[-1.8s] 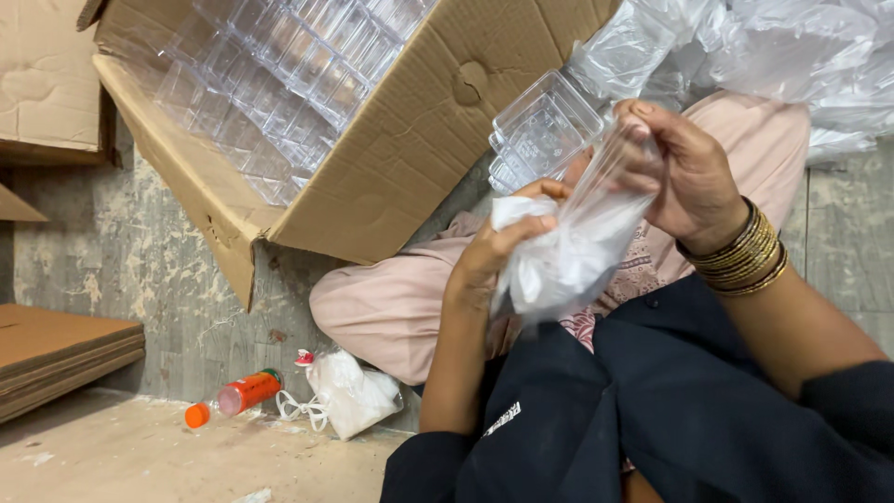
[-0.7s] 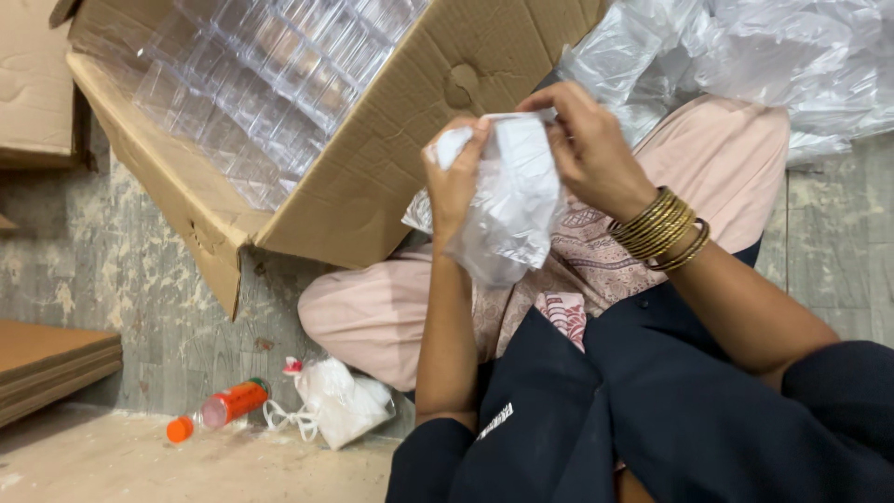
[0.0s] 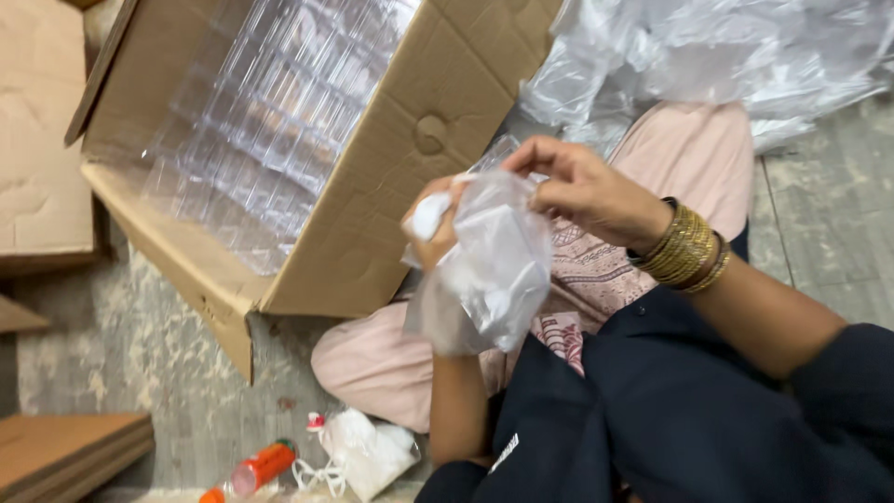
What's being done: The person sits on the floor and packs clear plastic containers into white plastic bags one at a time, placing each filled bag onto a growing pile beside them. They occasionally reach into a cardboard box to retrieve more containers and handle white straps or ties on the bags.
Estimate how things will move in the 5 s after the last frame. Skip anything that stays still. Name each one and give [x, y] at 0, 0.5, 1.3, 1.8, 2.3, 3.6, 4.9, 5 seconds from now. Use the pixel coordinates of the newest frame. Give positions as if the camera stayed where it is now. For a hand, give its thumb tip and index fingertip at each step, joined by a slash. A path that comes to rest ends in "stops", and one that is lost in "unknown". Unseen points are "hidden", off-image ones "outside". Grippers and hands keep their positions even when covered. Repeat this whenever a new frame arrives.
bunch of white plastic bags: [468, 251] [464, 249] [476, 199] [504, 231] [512, 279] [523, 290] [466, 252] [468, 257]
translucent plastic bag: [496, 258] outside hidden hidden hidden hidden hidden hidden
left hand: [463, 185]/[470, 185] [450, 218]/[440, 200] [464, 206]/[453, 179] [486, 188]/[479, 180] [485, 192]/[480, 189] [529, 240]/[527, 224] [489, 228]/[474, 193] [487, 228]/[472, 192]
right hand: [532, 193]/[509, 182] outside [479, 226]/[474, 132] [509, 175]/[511, 176] [509, 187]/[514, 185] [583, 189]/[573, 156] [509, 185]/[490, 178] [504, 184]/[488, 178]

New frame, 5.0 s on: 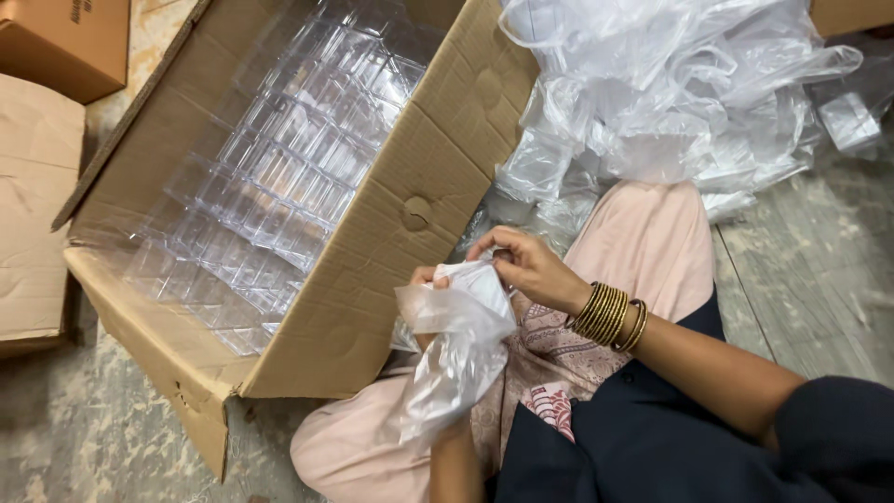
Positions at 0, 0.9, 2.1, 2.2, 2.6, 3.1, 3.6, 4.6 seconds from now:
bunch of white plastic bags: [454, 333] [402, 326] [435, 340] [437, 333] [452, 329] [456, 309] [457, 339] [489, 363]
left hand: [471, 304]/[456, 269] [389, 319]/[384, 284] [426, 294]/[421, 277] [429, 297]/[423, 281] [443, 301]/[439, 291] [454, 286]/[451, 285] [452, 279]/[455, 285] [496, 306]/[502, 316]

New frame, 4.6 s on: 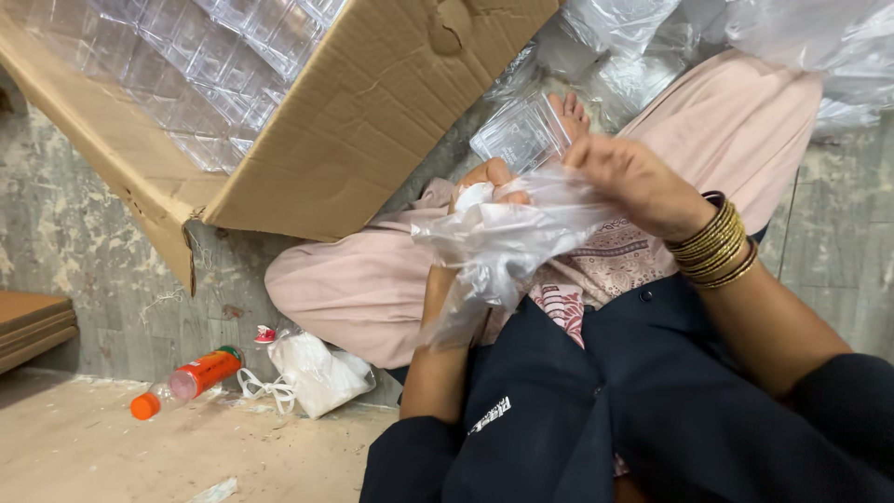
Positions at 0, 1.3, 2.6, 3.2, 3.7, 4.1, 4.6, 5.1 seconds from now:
bunch of white plastic bags: [500, 240] [486, 192] [482, 212] [479, 214] [450, 252] [423, 232] [455, 209] [473, 216]
clear container in plastic bag: hidden hidden hidden hidden [566, 8] outside [601, 11] [601, 11]
left hand: [522, 177]/[525, 190] [512, 134]/[516, 116] [484, 141]/[490, 123] [494, 136]/[493, 123] [429, 171]/[432, 193] [416, 179]/[412, 188] [495, 156]/[469, 179] [484, 153]/[473, 170]
right hand: [584, 177]/[569, 191] [548, 141]/[528, 122] unknown

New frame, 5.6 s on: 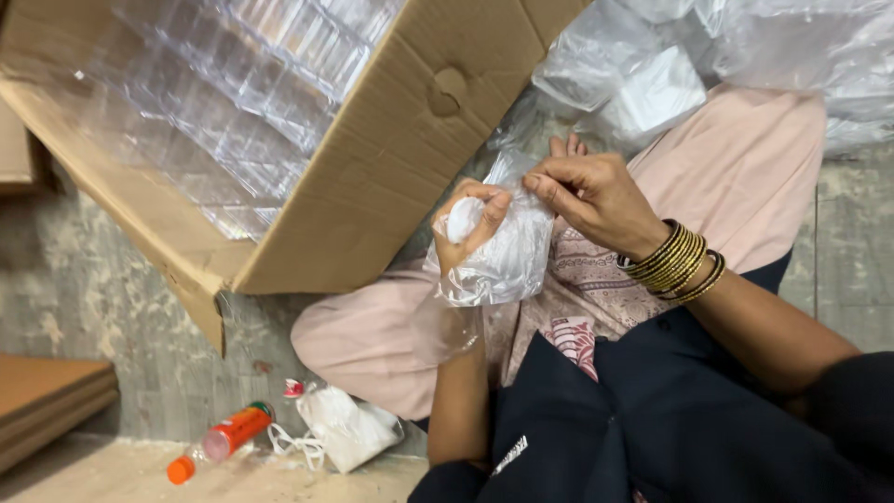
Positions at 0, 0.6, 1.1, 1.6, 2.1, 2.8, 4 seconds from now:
bunch of white plastic bags: [492, 251] [488, 257] [498, 258] [506, 254] [494, 202] [485, 214] [500, 238]
left hand: [503, 193]/[501, 201] [513, 202]/[509, 195] [514, 208]/[498, 222] [505, 242]/[498, 221] [501, 210]/[474, 164] [474, 183]/[475, 179] [431, 182]/[481, 165]
right hand: [533, 179]/[530, 182] [537, 201]/[532, 190] [536, 215]/[539, 195] [579, 179]/[552, 156] [551, 186]/[533, 161] [524, 180]/[517, 163] unknown

